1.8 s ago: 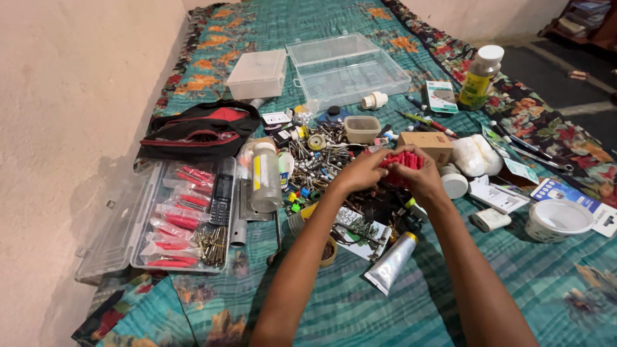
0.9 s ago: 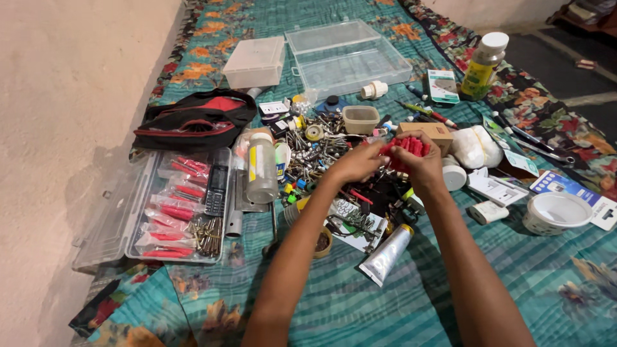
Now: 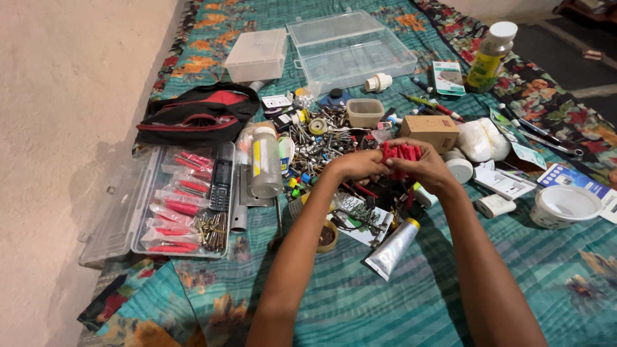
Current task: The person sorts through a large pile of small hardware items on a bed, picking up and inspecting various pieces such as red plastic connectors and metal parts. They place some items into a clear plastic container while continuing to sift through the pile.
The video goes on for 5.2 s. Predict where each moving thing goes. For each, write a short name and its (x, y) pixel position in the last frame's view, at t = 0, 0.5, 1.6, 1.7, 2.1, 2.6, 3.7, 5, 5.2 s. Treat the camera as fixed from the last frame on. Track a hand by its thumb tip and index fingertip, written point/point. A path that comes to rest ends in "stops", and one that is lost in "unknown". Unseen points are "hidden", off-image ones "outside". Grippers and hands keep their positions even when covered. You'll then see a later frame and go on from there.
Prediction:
bunch of red plastic wall plugs: (402, 154) (414, 150) (417, 143) (416, 141) (418, 150) (412, 153) (424, 154) (413, 151) (416, 150)
left hand: (388, 171)/(385, 173) (370, 170)/(359, 147) (406, 138)/(409, 119) (403, 136)/(407, 116) (415, 133)/(414, 113) (365, 185)/(367, 185) (395, 184)/(390, 174) (391, 153)/(398, 140) (393, 153)/(402, 138)
right hand: (391, 161)/(386, 147) (403, 145)/(405, 139) (405, 134)/(403, 121) (405, 134)/(405, 122) (416, 132)/(415, 122) (402, 146)/(401, 131) (414, 153)/(416, 139) (404, 145)/(408, 133) (406, 143)/(411, 135)

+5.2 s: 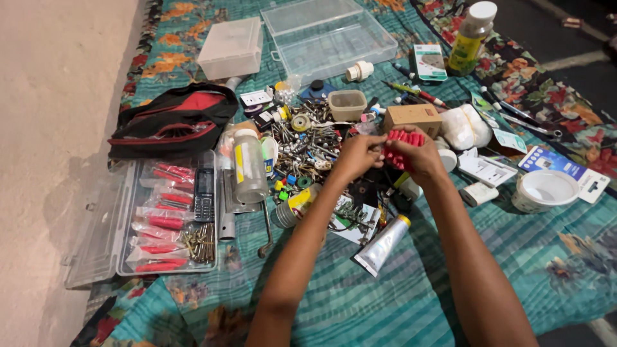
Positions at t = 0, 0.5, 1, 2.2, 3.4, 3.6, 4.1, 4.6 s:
bunch of red plastic wall plugs: (402, 147) (409, 138) (380, 104) (389, 98) (381, 99) (381, 101) (389, 101) (390, 98)
small beige plastic tub: (347, 105) (339, 98) (292, 90) (297, 89) stops
left hand: (380, 152)/(388, 136) (328, 112)/(334, 106) (322, 85)/(318, 86) (353, 132)/(356, 124) (369, 94)/(367, 93) (367, 97)/(368, 95) (353, 90)/(351, 87) (351, 94)/(349, 89)
right hand: (392, 141)/(397, 132) (397, 135)/(406, 121) (372, 98)/(378, 88) (385, 87)/(391, 79) (375, 89)/(379, 80) (373, 89)/(378, 81) (387, 86)/(394, 82) (388, 84)/(395, 81)

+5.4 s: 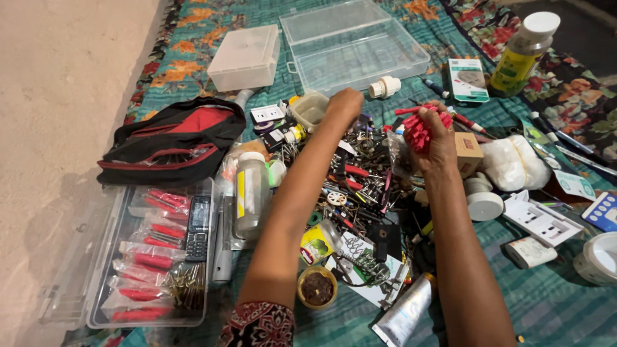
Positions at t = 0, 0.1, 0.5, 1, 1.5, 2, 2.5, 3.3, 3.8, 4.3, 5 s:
bunch of red plastic wall plugs: (423, 128) (423, 128) (424, 127) (416, 125) (410, 131) (369, 169) (343, 176) (355, 166) (345, 171) (342, 182) (340, 187)
left hand: (347, 123)/(350, 117) (342, 126)/(345, 119) (329, 131)/(333, 121) (304, 164)/(304, 159) (209, 200)/(214, 195) (83, 197)/outside (305, 182)/(300, 168) (283, 184)/(286, 182) (293, 174)/(287, 169) (306, 157)/(307, 148) (310, 159)/(315, 148)
right hand: (424, 110)/(431, 105) (424, 110)/(431, 105) (425, 109)/(431, 102) (412, 110)/(416, 106) (401, 115)/(401, 108) (360, 155)/(362, 145) (333, 163)/(334, 154) (348, 151)/(352, 144) (335, 158)/(339, 148) (329, 174)/(322, 153) (328, 182)/(320, 157)

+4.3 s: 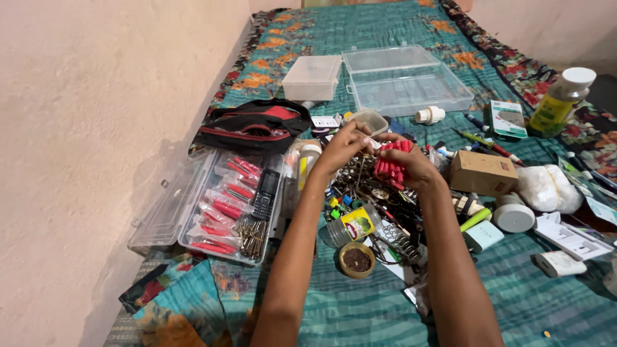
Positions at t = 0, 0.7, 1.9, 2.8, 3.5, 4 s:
bunch of red plastic wall plugs: (393, 162) (391, 166) (394, 145) (483, 149) (507, 175) (533, 186)
small brown cardboard box: (483, 173) (483, 173) (483, 173) (483, 173) (483, 173) (504, 167)
left hand: (367, 138)/(368, 132) (376, 133)/(382, 124) (409, 158)/(404, 130) (448, 146)/(465, 133) (468, 159)/(478, 149) (494, 148)/(475, 136)
right hand: (384, 153)/(380, 138) (383, 159)/(377, 141) (385, 138)/(388, 128) (464, 147)/(478, 134) (486, 174)/(505, 152) (524, 173)/(545, 153)

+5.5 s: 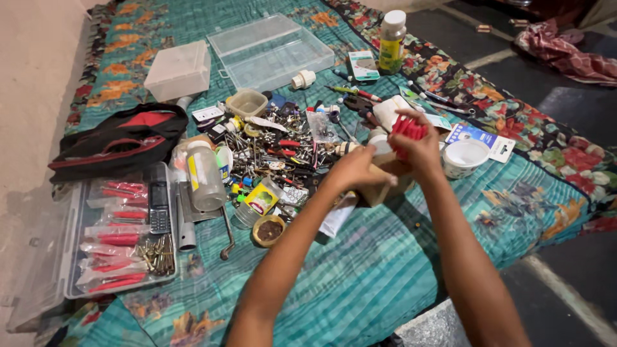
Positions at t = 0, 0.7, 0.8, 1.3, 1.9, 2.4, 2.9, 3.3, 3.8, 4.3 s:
bunch of red plastic wall plugs: (408, 135) (389, 153) (389, 152) (392, 154) (390, 154) (390, 154) (387, 157) stops
small brown cardboard box: (386, 181) (377, 195) stops
left hand: (392, 182)/(373, 150) (378, 138)/(389, 136) (379, 139)/(390, 137) (387, 137)/(395, 139) (385, 137)/(396, 139) (378, 135)/(394, 138) (389, 137)/(390, 143) (391, 140)/(390, 144) (390, 141)/(389, 146) (385, 138)/(384, 142)
right hand: (392, 138)/(399, 113) (375, 163)/(401, 120) (375, 164)/(401, 121) (376, 163)/(402, 124) (374, 165)/(399, 126) (372, 164)/(400, 126) (374, 164)/(398, 128) (375, 162)/(399, 128) (372, 162)/(397, 127) (369, 160)/(395, 128)

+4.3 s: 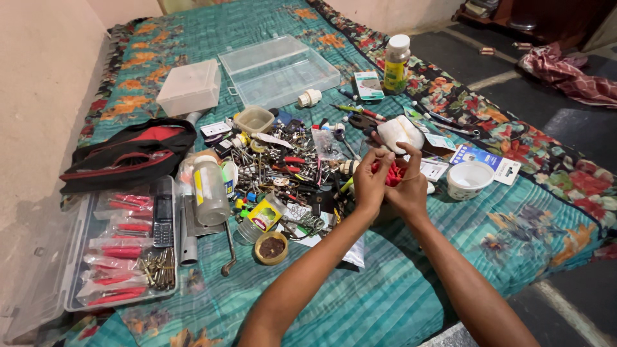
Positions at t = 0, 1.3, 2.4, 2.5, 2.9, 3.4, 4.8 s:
left hand: (391, 154)/(390, 158) (388, 156)/(392, 154) (407, 192)/(400, 162) (407, 190)/(399, 159) (405, 195)/(401, 160) (408, 192)/(404, 169) (408, 180)/(397, 173)
right hand: (375, 177)/(402, 145) (379, 171)/(407, 143) (380, 180)/(411, 145) (380, 180)/(410, 145) (377, 187)/(409, 144) (378, 193)/(414, 138) (380, 194)/(407, 130)

